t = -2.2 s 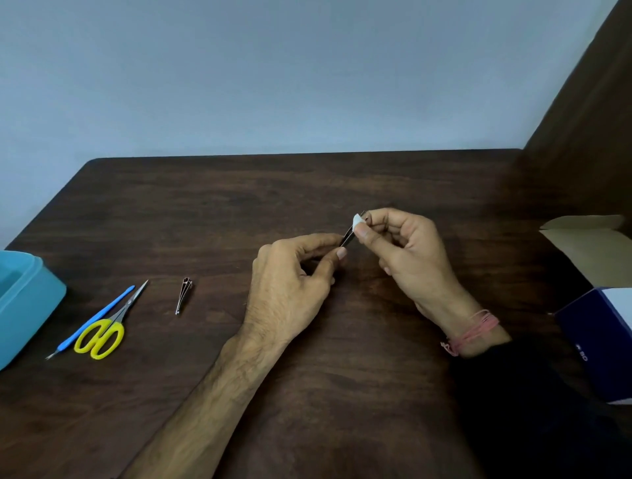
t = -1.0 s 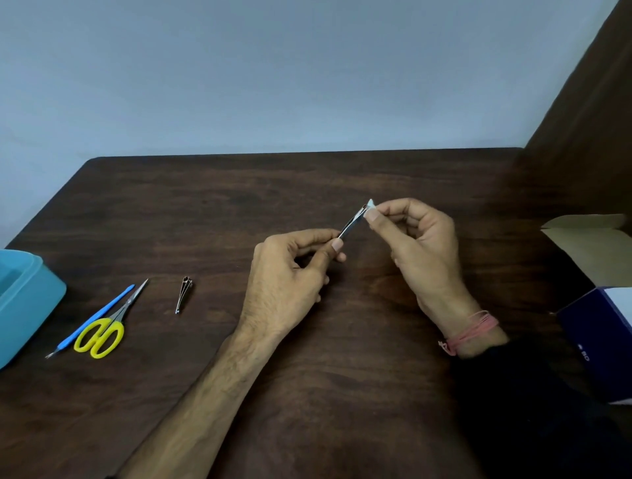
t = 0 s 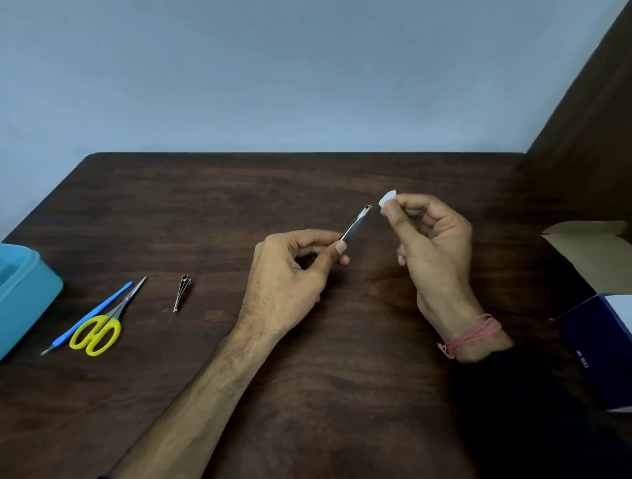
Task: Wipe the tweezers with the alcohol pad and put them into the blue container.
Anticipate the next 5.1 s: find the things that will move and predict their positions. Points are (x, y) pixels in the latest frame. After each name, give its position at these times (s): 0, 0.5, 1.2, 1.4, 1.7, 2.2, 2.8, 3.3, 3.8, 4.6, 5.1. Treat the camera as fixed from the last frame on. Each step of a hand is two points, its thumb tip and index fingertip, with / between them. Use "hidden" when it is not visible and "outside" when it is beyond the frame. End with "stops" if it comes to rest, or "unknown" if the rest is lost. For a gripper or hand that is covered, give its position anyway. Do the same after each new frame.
metal tweezers: (353, 226) (348, 228) (342, 216) (346, 217) (350, 218) (354, 217) (354, 220) (351, 225) (353, 219) (357, 223) (347, 232)
white alcohol pad: (387, 198) (351, 221) (369, 208) (346, 224) (351, 222) (348, 228) (350, 227) (349, 227) (339, 235) (338, 241) (346, 231)
left hand: (338, 240)/(342, 239) (338, 242)/(344, 241) (333, 233)/(336, 230) (336, 237)/(343, 231) (327, 241)/(342, 224) (333, 244)/(345, 231) (332, 243)/(350, 227) (328, 242)/(348, 232) (329, 242)/(346, 231) (329, 248)/(349, 236) (329, 248)/(347, 239)
right hand: (389, 207)/(391, 207) (361, 227)/(363, 216) (376, 217)/(382, 204) (353, 232)/(356, 223) (359, 227)/(362, 222) (359, 232)/(359, 230) (360, 229)/(359, 227) (361, 231)/(359, 228) (349, 239)/(348, 236) (350, 241)/(349, 239) (355, 234)/(355, 231)

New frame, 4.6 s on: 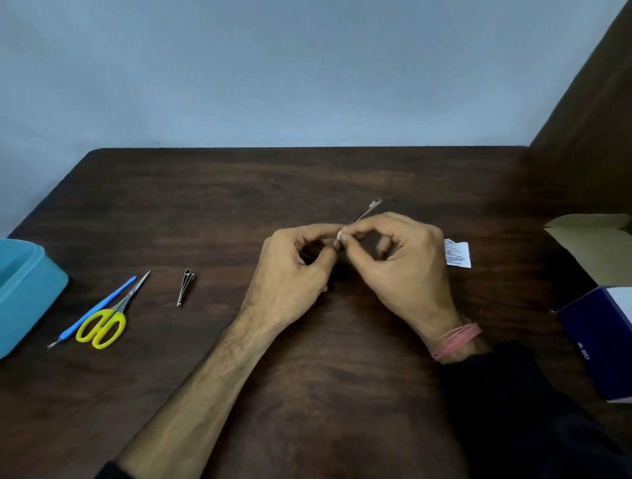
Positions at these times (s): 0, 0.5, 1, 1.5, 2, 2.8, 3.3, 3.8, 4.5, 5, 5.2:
metal tweezers: (358, 218) (349, 227) (347, 234) (350, 223) (349, 223) (350, 220) (352, 222) (350, 222) (358, 223) stops
white alcohol pad: (340, 236) (348, 226) (350, 226) (340, 231) (337, 236) (341, 230) (348, 224) (359, 215) (373, 204) stops
left hand: (331, 243)/(351, 232) (331, 244)/(349, 234) (331, 244)/(349, 237) (331, 240)/(346, 232) (330, 240)/(347, 233) (331, 240)/(348, 234) (335, 242)/(350, 235) (330, 239)/(346, 231) (335, 245)/(358, 232) (336, 242)/(360, 234) (341, 236)/(357, 235)
right hand: (351, 236)/(351, 234) (357, 229)/(357, 226) (356, 227)/(357, 223) (349, 232)/(350, 228) (347, 238)/(347, 234) (352, 231)/(353, 227) (355, 226)/(359, 224) (366, 219)/(368, 218) (380, 208)/(381, 203) (380, 207)/(377, 204) (375, 208)/(378, 210)

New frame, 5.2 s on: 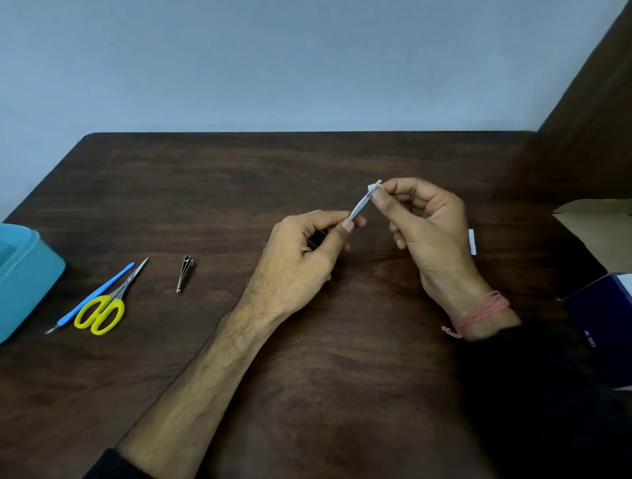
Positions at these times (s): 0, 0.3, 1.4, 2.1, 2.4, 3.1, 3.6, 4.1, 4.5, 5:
right hand: (379, 193)/(382, 195) (381, 196)/(393, 190) (384, 192)/(379, 190) (379, 197)/(386, 197) (383, 193)/(388, 189) (384, 190)/(386, 185) (383, 193)/(373, 178) (383, 197)/(389, 192) (380, 197)/(379, 190) (379, 199)/(374, 190)

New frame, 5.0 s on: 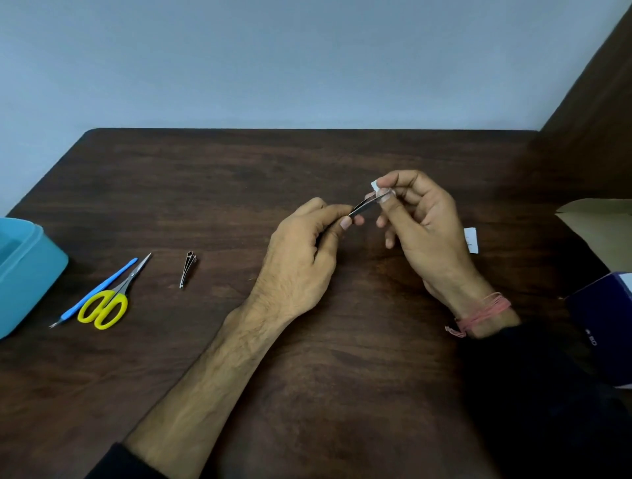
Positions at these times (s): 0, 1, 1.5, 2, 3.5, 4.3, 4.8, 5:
metal tweezers: (364, 204) (363, 200) (364, 201) (363, 195) (368, 193) (368, 194) (366, 194) (357, 189)
white alcohol pad: (377, 188) (378, 196) (380, 196) (374, 191) (375, 189) (363, 200) (384, 183) (423, 166)
left hand: (343, 217)/(359, 215) (339, 213)/(355, 222) (340, 216)/(358, 225) (339, 213)/(360, 226) (341, 210)/(353, 224) (339, 209)/(349, 224) (337, 211)/(347, 221) (331, 208)/(339, 212)
right hand: (382, 196)/(378, 187) (374, 202)/(362, 210) (378, 199)/(363, 210) (372, 202)/(368, 203) (377, 199)/(373, 199) (366, 206)/(365, 209) (387, 189)/(384, 191) (425, 171)/(419, 169)

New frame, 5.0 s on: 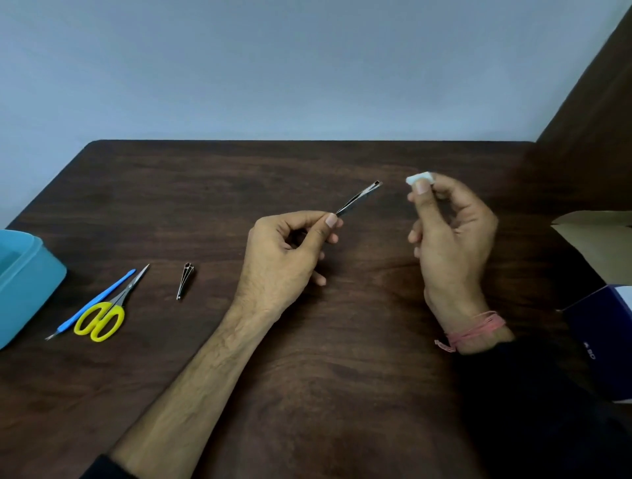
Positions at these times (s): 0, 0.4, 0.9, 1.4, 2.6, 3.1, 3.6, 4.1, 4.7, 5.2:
metal tweezers: (354, 201) (356, 205) (359, 206) (355, 210) (351, 211) (351, 219) stops
white alcohol pad: (419, 179) (372, 201) (351, 218) (357, 214) (349, 220) (353, 215) (345, 224) (359, 212) stops
left hand: (328, 220)/(335, 224) (334, 229)/(334, 222) (336, 233)/(339, 228) (336, 235)/(338, 236) (337, 236)/(342, 233) (338, 239)/(347, 223) (334, 236)/(350, 221) stops
right hand: (421, 184)/(414, 182) (375, 203)/(377, 206) (355, 219)/(359, 223) (357, 217)/(361, 222) (353, 220)/(362, 227) (361, 218)/(366, 215) (357, 225)/(362, 222) (368, 214)/(373, 214) stops

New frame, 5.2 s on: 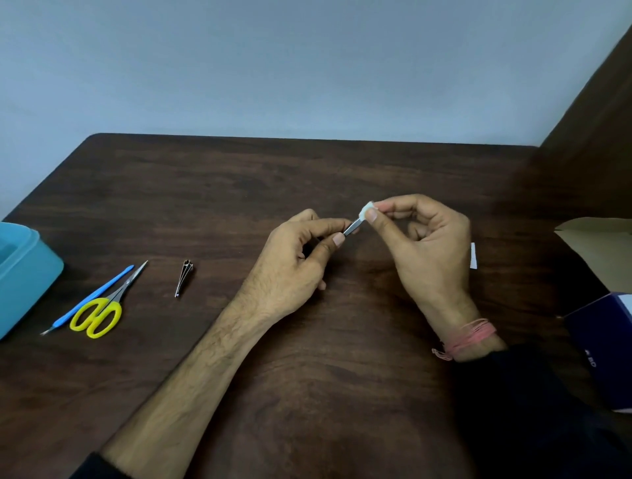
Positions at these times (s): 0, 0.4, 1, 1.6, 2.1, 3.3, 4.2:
white alcohol pad: (366, 209) (367, 209) (369, 210) (362, 215) (362, 213) (346, 226) (363, 212)
right hand: (373, 213)/(379, 214) (373, 210)/(380, 211) (374, 209)/(381, 211) (373, 214)/(378, 216) (372, 214)/(378, 217) (356, 224)/(360, 222) (369, 215)/(374, 214)

